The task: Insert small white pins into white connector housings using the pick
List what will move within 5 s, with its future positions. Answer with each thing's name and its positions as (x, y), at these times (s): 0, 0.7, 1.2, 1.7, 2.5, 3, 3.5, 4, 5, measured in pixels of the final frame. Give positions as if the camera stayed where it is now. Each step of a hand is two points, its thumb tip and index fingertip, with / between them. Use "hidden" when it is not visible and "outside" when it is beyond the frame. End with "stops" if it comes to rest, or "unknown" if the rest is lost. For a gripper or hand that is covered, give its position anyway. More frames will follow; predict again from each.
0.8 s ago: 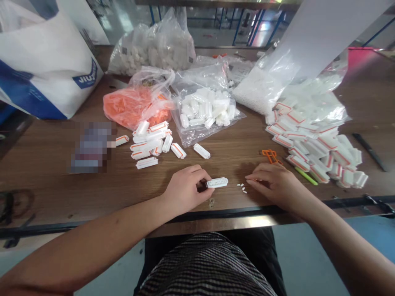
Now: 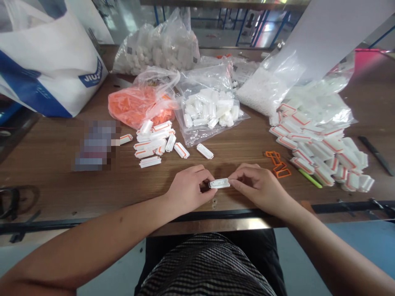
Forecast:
small white pin: (241, 186) (241, 186) (241, 186) (241, 186) hidden hidden (240, 185) (228, 181) hidden
small white pin: (245, 186) (245, 186) (245, 186) (244, 184) (225, 181) hidden hidden hidden hidden
right hand: (232, 179)/(232, 185) (231, 181)/(226, 184) (248, 182)/(249, 188) (244, 183)/(245, 189) (229, 181)/(229, 188) (240, 182)/(235, 185) (243, 184)/(244, 191) (230, 181)/(232, 188) (233, 181)/(228, 184)

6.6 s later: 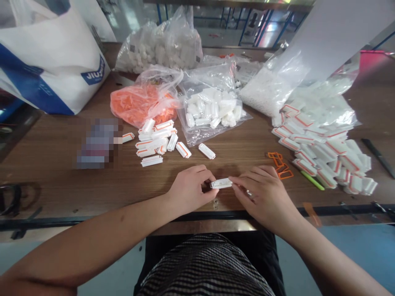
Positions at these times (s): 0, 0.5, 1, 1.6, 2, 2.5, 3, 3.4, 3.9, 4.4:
small white pin: hidden (250, 194) (250, 194) (250, 194) (250, 194) (250, 194) (250, 194) (250, 194) (249, 193) (231, 181)
small white pin: hidden (248, 191) (248, 192) (247, 190) (232, 180) hidden hidden hidden hidden hidden
right hand: (235, 183)/(230, 186) (247, 182)/(243, 186) (248, 186)/(257, 197) (251, 189)/(248, 192) (236, 179)/(238, 186) (234, 180)/(230, 185) (250, 184)/(245, 186) (254, 192)/(250, 196) (251, 191)/(251, 199) (234, 180)/(233, 187)

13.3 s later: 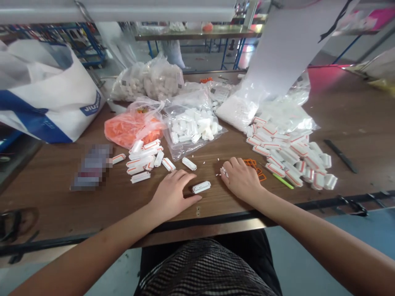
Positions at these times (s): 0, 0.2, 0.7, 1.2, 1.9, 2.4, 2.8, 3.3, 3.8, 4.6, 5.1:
left hand: (199, 193)/(196, 177) (200, 194)/(197, 177) (200, 192)/(199, 185) (200, 191)/(199, 186) stops
right hand: (223, 170)/(225, 170) (222, 174)/(222, 164) (251, 169)/(247, 171) (252, 182)/(249, 184) (253, 183)/(250, 184) (250, 181)/(249, 185) (239, 182)/(239, 185) (210, 186)/(210, 191) (209, 192)/(207, 191) (254, 179)/(252, 180) (258, 184)/(255, 186)

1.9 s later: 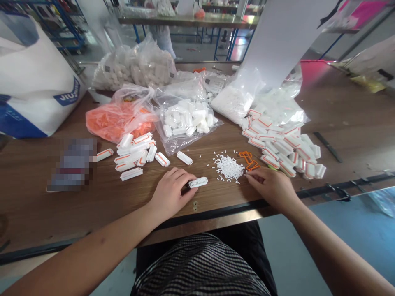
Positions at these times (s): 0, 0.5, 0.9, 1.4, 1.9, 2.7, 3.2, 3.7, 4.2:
right hand: (249, 176)/(246, 177) (246, 174)/(245, 178) (236, 176)/(236, 179) (207, 181)/(207, 185) (206, 187)/(204, 186) (250, 171)/(248, 173) (254, 177)/(251, 179) (250, 175)/(250, 179) (218, 182)/(219, 187)

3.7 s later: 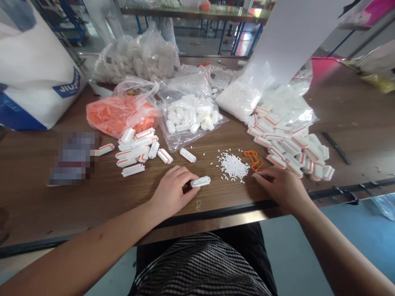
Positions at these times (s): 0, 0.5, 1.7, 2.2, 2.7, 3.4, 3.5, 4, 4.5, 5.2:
right hand: (255, 174)/(254, 178) (222, 181)/(223, 186) (208, 181)/(211, 188) (211, 183)/(207, 184) (209, 186)/(205, 184) (204, 187)/(201, 188) (206, 185)/(202, 188) (210, 187)/(207, 188) (210, 188)/(208, 190) (212, 189)/(206, 184)

